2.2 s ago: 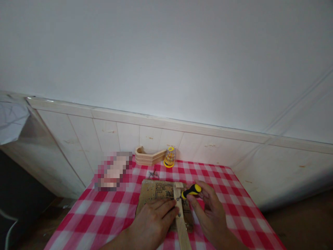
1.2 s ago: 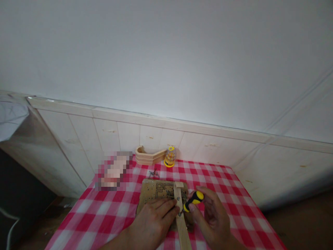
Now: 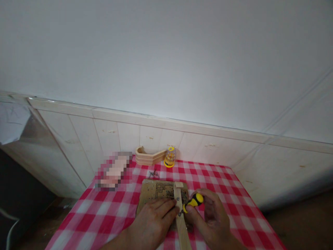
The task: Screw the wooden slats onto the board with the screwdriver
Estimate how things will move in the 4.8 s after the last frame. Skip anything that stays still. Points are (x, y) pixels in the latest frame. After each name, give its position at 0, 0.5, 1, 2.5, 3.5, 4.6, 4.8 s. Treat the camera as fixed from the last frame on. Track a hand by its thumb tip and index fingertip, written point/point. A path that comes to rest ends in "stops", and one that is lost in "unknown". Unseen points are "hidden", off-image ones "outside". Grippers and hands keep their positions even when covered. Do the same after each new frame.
yellow and black screwdriver: (192, 203) (193, 190) (191, 191) (193, 202) (191, 204) (196, 192) (195, 192)
right hand: (191, 202)/(197, 190) (193, 191)/(197, 180) (192, 192)/(195, 181) (194, 205)/(195, 188) (192, 204)/(194, 191) (195, 192)/(200, 183) (193, 193)/(199, 183)

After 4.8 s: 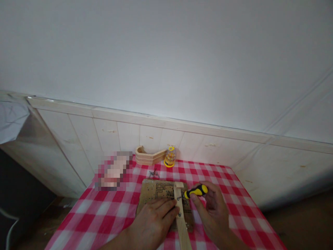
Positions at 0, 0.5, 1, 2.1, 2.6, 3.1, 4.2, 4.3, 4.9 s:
yellow and black screwdriver: (195, 192) (195, 189) (193, 190) (195, 197) (192, 202) (191, 204) (195, 192) (195, 191) (192, 192)
right hand: (194, 192)/(199, 183) (195, 191)/(197, 175) (195, 194)/(196, 177) (196, 199)/(198, 185) (194, 204)/(195, 187) (191, 207)/(194, 192) (195, 194)/(199, 182) (195, 193)/(199, 181) (193, 194)/(195, 180)

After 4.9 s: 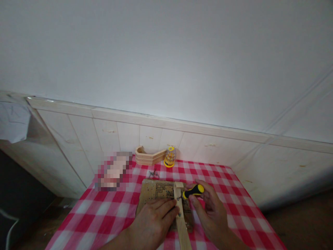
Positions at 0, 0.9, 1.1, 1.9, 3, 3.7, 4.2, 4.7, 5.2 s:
yellow and black screwdriver: (192, 192) (195, 197) (195, 201) (192, 204) (196, 193) (192, 192) (190, 194) (194, 195) (191, 204)
right hand: (193, 194)/(194, 180) (194, 199)/(198, 188) (194, 202)/(197, 190) (191, 205)/(193, 193) (194, 195)/(198, 184) (191, 195)/(192, 179) (189, 195)/(191, 186) (194, 198)/(198, 183) (192, 209)/(193, 190)

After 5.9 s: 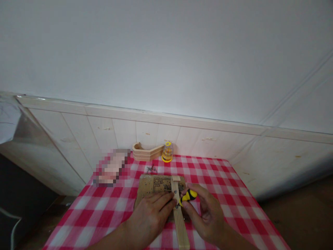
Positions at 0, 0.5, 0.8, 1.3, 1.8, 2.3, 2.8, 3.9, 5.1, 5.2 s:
yellow and black screwdriver: (188, 197) (188, 197) (190, 191) (188, 184) (188, 184) (187, 185) (186, 185) (189, 191) (187, 196) (187, 196)
right hand: (187, 200)/(188, 186) (186, 201)/(189, 186) (190, 194)/(193, 179) (188, 186)/(190, 171) (187, 186)/(189, 171) (186, 186)/(188, 174) (189, 189)/(190, 174) (190, 193)/(192, 177) (187, 200)/(188, 186) (188, 200)/(188, 186)

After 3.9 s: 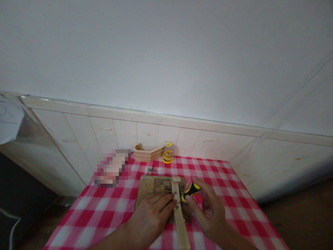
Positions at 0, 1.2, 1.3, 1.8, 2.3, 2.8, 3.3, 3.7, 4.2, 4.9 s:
yellow and black screwdriver: (189, 192) (188, 197) (188, 197) (188, 197) (188, 196) (191, 189) (189, 184) (188, 185) (188, 184) (189, 196)
right hand: (190, 194)/(193, 179) (188, 201)/(188, 187) (188, 201)/(188, 187) (189, 201)/(189, 186) (189, 200)/(189, 184) (192, 192)/(195, 177) (190, 187)/(191, 173) (188, 188)/(190, 173) (188, 186)/(189, 174) (190, 199)/(191, 183)

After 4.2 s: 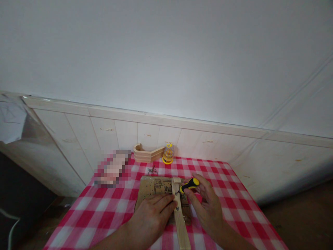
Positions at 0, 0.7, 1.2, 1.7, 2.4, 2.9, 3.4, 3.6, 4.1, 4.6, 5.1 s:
yellow and black screwdriver: (189, 185) (190, 197) (189, 198) (189, 198) (191, 194) (190, 185) (189, 186) (189, 186) (188, 188) (190, 193) (187, 197)
right hand: (188, 187)/(190, 175) (190, 201)/(191, 184) (190, 204)/(190, 185) (187, 202)/(189, 186) (189, 194)/(194, 181) (189, 187)/(193, 174) (188, 188)/(190, 175) (187, 189)/(191, 177) (187, 190)/(190, 179) (191, 195)/(194, 180) (190, 201)/(189, 185)

